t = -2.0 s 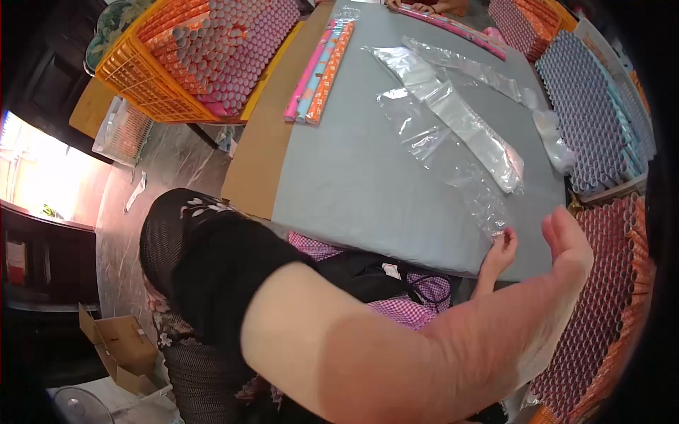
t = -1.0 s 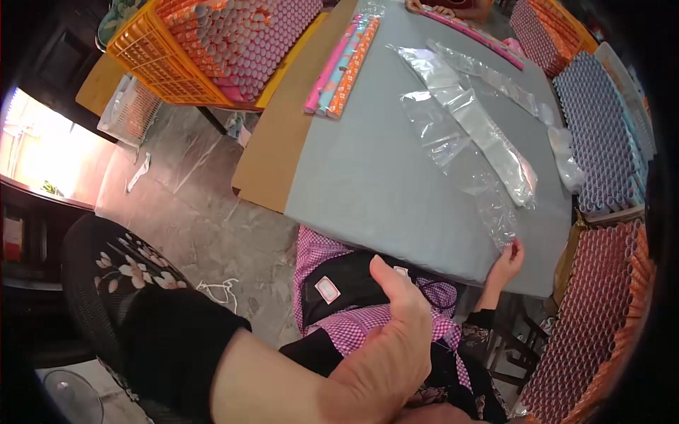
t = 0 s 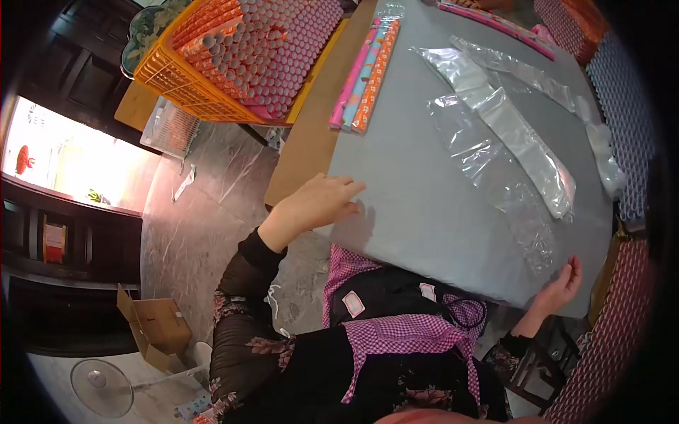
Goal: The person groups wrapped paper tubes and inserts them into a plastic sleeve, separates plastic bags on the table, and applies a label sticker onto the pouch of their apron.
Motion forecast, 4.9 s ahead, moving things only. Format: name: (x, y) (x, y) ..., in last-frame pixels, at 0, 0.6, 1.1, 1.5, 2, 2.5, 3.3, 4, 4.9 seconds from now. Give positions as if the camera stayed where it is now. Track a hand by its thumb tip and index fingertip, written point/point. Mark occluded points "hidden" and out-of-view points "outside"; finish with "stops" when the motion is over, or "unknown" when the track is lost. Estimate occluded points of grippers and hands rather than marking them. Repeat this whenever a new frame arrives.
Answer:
left hand: (354, 210)/(358, 191) (324, 165)/(322, 152) (314, 145)/(310, 135) (313, 56)/(311, 41) (290, 56)/(287, 44) (292, 41)/(289, 40) (288, 43)/(289, 42) (289, 39)/(288, 43) (351, 110)/(347, 110)
right hand: (568, 266)/(574, 256) (498, 217)/(498, 204) (479, 216)/(476, 204) (479, 214)/(477, 201) (482, 211)/(478, 200) (482, 214)/(478, 203) (483, 216)/(478, 204) (482, 213)/(479, 203) (481, 218)/(476, 213)

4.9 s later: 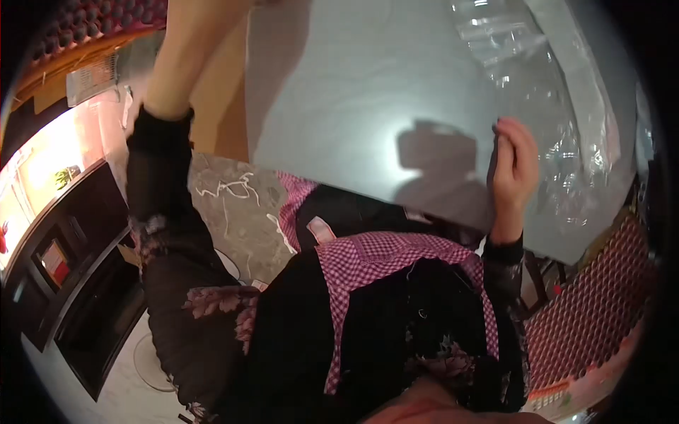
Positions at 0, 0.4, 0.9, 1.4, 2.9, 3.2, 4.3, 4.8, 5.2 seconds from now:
left hand: outside (309, 201)/(310, 193) (361, 206)/(361, 191) (395, 218)/(399, 202) (392, 236)/(401, 227) (391, 235)/(404, 226) (395, 248)/(402, 225) (392, 248)/(404, 223) (386, 246)/(400, 224)
right hand: (507, 135)/(501, 125) (489, 220)/(483, 205) (439, 237)/(440, 222) (429, 223)/(430, 215) (417, 223)/(420, 221) (416, 219)/(420, 217) (424, 226)/(423, 219) (428, 253)/(434, 245) (421, 258)/(424, 256)

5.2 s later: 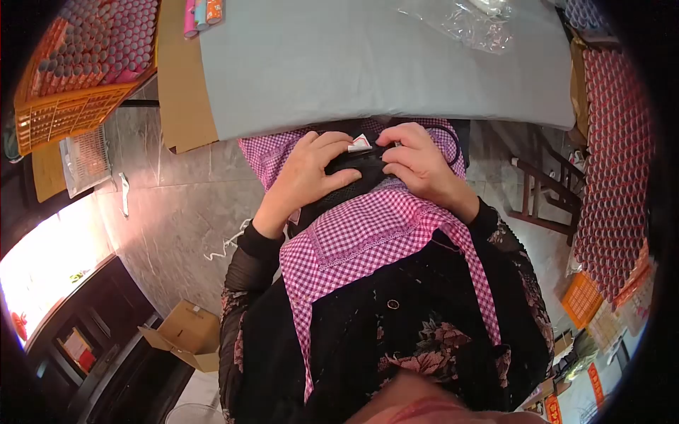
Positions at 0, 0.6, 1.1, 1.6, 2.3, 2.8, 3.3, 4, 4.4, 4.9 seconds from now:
white label sticker with red border: (360, 144) (366, 152) (365, 149) (360, 145) (360, 154) (361, 161) (358, 166) (355, 165) stops
left hand: (352, 176)/(352, 146) (353, 170)/(354, 155) (355, 160)/(354, 151) (345, 152)/(347, 144) (348, 168)/(351, 151) (348, 174)/(341, 145) (344, 186)/(330, 146) (344, 184)/(347, 162) (343, 183)/(346, 169) (343, 181)/(345, 168)
right hand: (389, 166)/(388, 158) (389, 166)/(396, 162) (388, 165)/(392, 154) (381, 158)/(386, 152) (381, 155)/(384, 151) (368, 149)/(369, 146) (360, 153)/(361, 151) (356, 157)/(358, 152) (355, 157)/(355, 148) (363, 172)/(350, 151)

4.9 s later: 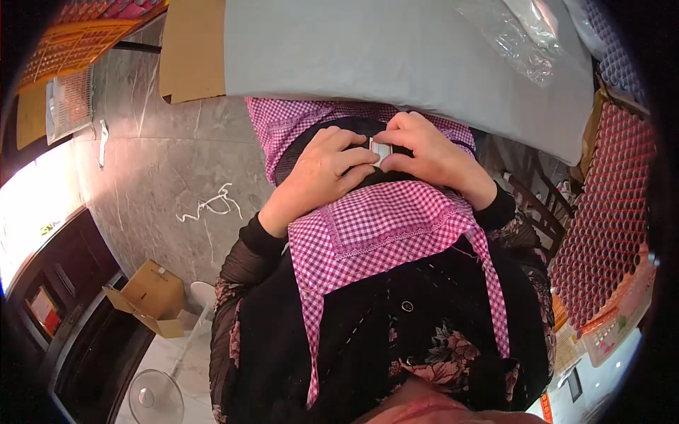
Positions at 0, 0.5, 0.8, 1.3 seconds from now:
left hand: (366, 169)/(372, 156) (373, 165)/(372, 140) (375, 161)/(373, 137) (353, 154)/(356, 125)

